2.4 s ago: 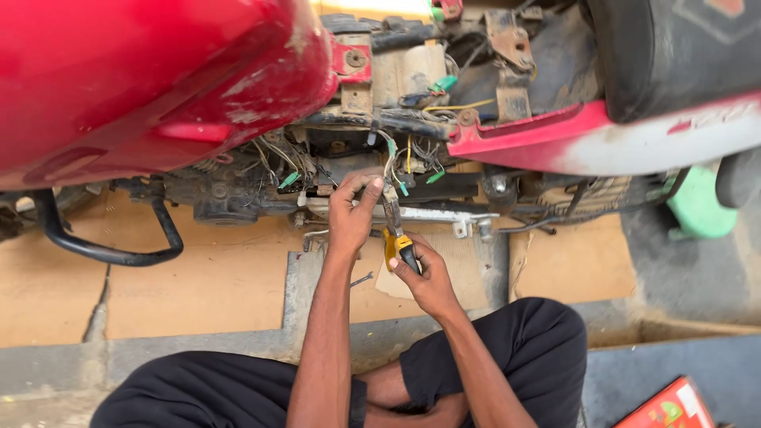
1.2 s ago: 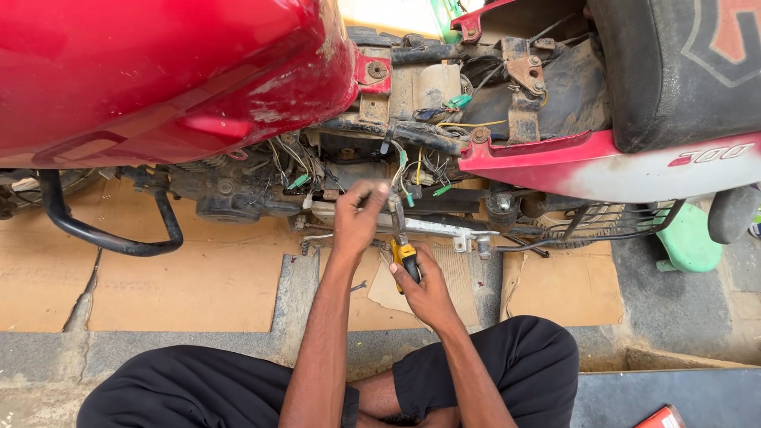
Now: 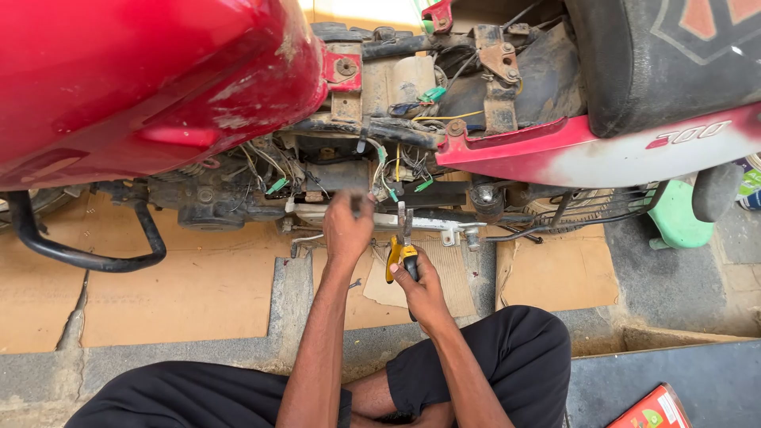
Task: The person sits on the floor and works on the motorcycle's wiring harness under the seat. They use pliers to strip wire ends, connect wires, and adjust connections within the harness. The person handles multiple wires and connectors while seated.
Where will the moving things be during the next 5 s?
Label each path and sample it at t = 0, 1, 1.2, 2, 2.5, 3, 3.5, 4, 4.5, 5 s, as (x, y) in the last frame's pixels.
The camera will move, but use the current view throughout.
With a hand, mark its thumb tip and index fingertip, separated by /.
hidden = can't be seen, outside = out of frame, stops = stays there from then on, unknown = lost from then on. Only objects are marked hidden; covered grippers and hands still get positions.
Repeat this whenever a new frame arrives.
yellow and black pliers: (402, 247) (402, 255) (403, 255) (407, 240) (404, 244) (423, 242) (423, 254) (415, 250) (418, 245) (419, 243)
white connector with green-sleeved wires: (413, 178) (404, 183) (408, 194) (419, 185) (413, 194) (418, 196) (404, 180) (407, 193) stops
left hand: (374, 196)/(368, 192) (395, 203)/(388, 184) (393, 203)/(391, 191) (388, 193)/(387, 194) (391, 202)/(395, 194) (393, 202)/(393, 188) (402, 204)/(386, 171) (403, 205)/(398, 185) (398, 196)/(407, 193) (401, 204)/(401, 193)
right hand: (392, 266)/(396, 249) (388, 266)/(396, 254) (392, 268)/(399, 258) (393, 260)/(398, 259) (395, 268)/(404, 271) (415, 266)/(425, 249) (414, 269)/(413, 257) (407, 269)/(408, 262) (408, 259)/(414, 257) (411, 258)/(423, 245)

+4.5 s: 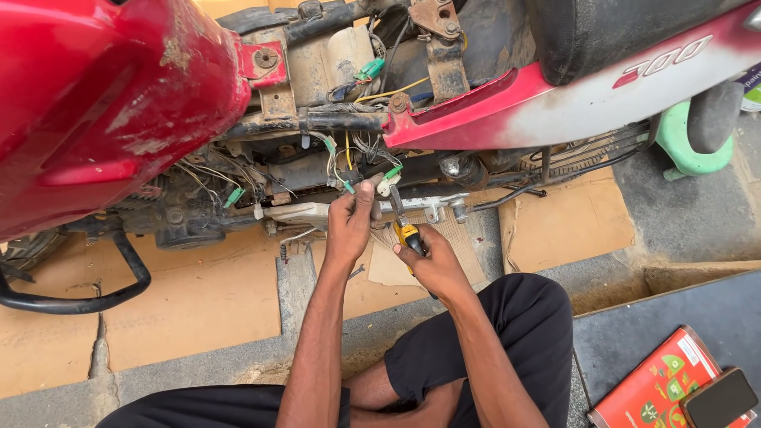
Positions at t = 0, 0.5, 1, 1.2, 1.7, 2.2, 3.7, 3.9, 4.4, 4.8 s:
yellow and black pliers: (404, 229) (404, 228) (409, 220) (407, 224) (427, 206) (401, 227) (432, 293) stops
white connector with green-sleeved wires: (388, 182) (386, 182) (384, 185) (382, 188) (401, 171) (375, 179) (358, 186) (347, 191) (353, 188) (360, 190)
left hand: (370, 185)/(384, 177) (376, 192)/(376, 180) (373, 198)/(371, 185) (373, 197)/(371, 183) (365, 193)/(364, 189) (372, 186)/(367, 195) (347, 197)/(352, 181) (344, 200)/(347, 181) (336, 193)/(347, 186) (344, 199)/(348, 187)
right hand: (395, 247)/(402, 243) (397, 246)/(410, 229) (400, 240)/(415, 226) (395, 243)/(424, 214) (420, 221)/(432, 203) (402, 245)/(417, 216) (423, 307)/(411, 294) stops

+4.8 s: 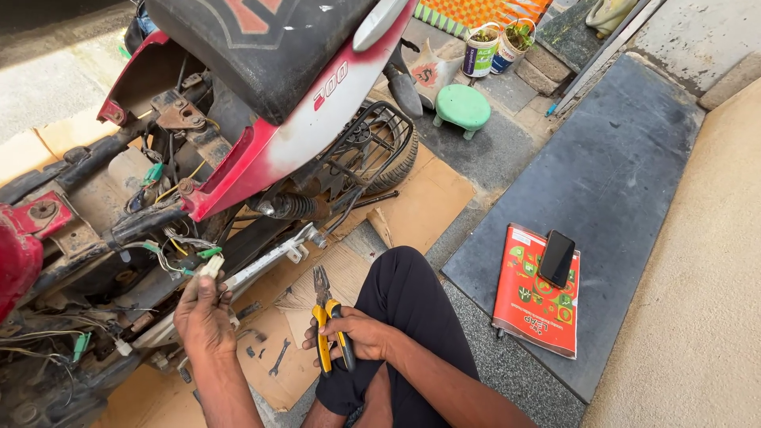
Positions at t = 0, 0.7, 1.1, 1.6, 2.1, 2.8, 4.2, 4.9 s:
yellow and black pliers: (326, 311) (325, 310) (321, 315) (322, 314) (321, 314) (318, 311) (250, 255) (252, 251)
left hand: (203, 279)/(205, 268) (197, 278)/(206, 270) (202, 280)/(209, 270) (200, 280)/(204, 273) (198, 279)/(206, 272) (211, 277)/(205, 269) (224, 267)/(219, 260) (197, 263)/(192, 261)
right hand: (322, 328)/(311, 324) (323, 337)/(307, 318) (327, 342)/(306, 317) (328, 343)/(303, 318) (326, 343)/(304, 319) (320, 339)/(298, 318) (229, 268)/(222, 246) (233, 271)/(228, 250)

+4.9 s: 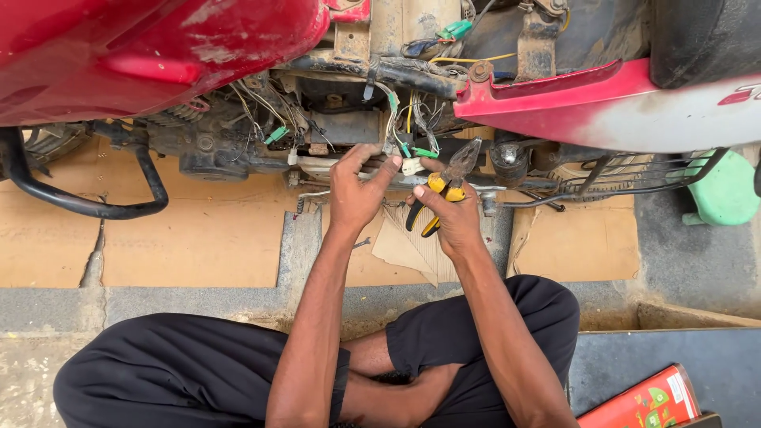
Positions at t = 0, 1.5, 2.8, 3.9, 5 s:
yellow and black pliers: (445, 187) (430, 205) (424, 204) (405, 220) (391, 209)
left hand: (396, 159)/(389, 149) (388, 157)/(388, 156) (394, 161)/(405, 149) (390, 164)/(383, 145) (370, 241)/(360, 187)
right hand: (416, 190)/(422, 164) (403, 198)/(424, 162) (404, 205)/(418, 159) (398, 236)/(397, 212) (380, 226)/(377, 211)

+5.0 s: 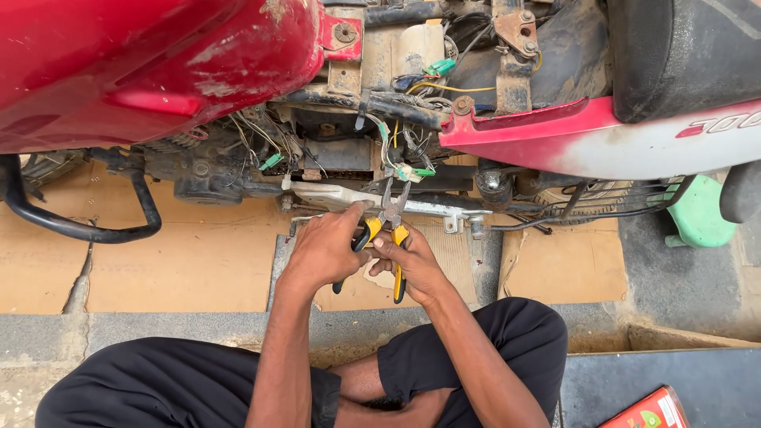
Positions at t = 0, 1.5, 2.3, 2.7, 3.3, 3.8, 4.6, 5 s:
left hand: (367, 257)/(357, 205) (347, 244)/(365, 209) (351, 237)/(370, 201) (351, 233)/(365, 199) (350, 231)/(371, 198) (340, 238)/(365, 198) (337, 236)/(364, 196) (333, 237)/(362, 197)
right hand: (376, 243)/(373, 228) (392, 244)/(423, 183) (391, 240)/(431, 182) (397, 231)/(427, 182) (437, 180)/(430, 177) (425, 185)/(421, 187) (424, 182)/(423, 181) (414, 181)/(414, 177)

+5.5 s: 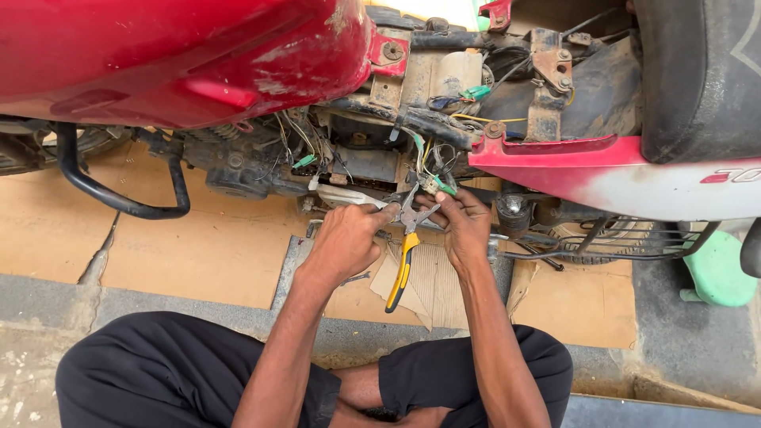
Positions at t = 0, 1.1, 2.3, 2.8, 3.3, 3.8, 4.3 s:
yellow and black pliers: (403, 228) (388, 211) (417, 253) (423, 244) (422, 238) (426, 233) (432, 227)
left hand: (359, 238)/(397, 207) (399, 221)/(390, 221) (425, 240)/(396, 243) (436, 224)/(400, 174) (416, 177)/(406, 178) (413, 180)/(408, 183) (415, 183)/(408, 183)
right hand: (442, 193)/(439, 187) (437, 200)/(434, 194) (402, 271)/(397, 259) (406, 263)/(404, 254) (406, 253)/(407, 245) (411, 244)/(418, 238) (404, 252)/(421, 229)

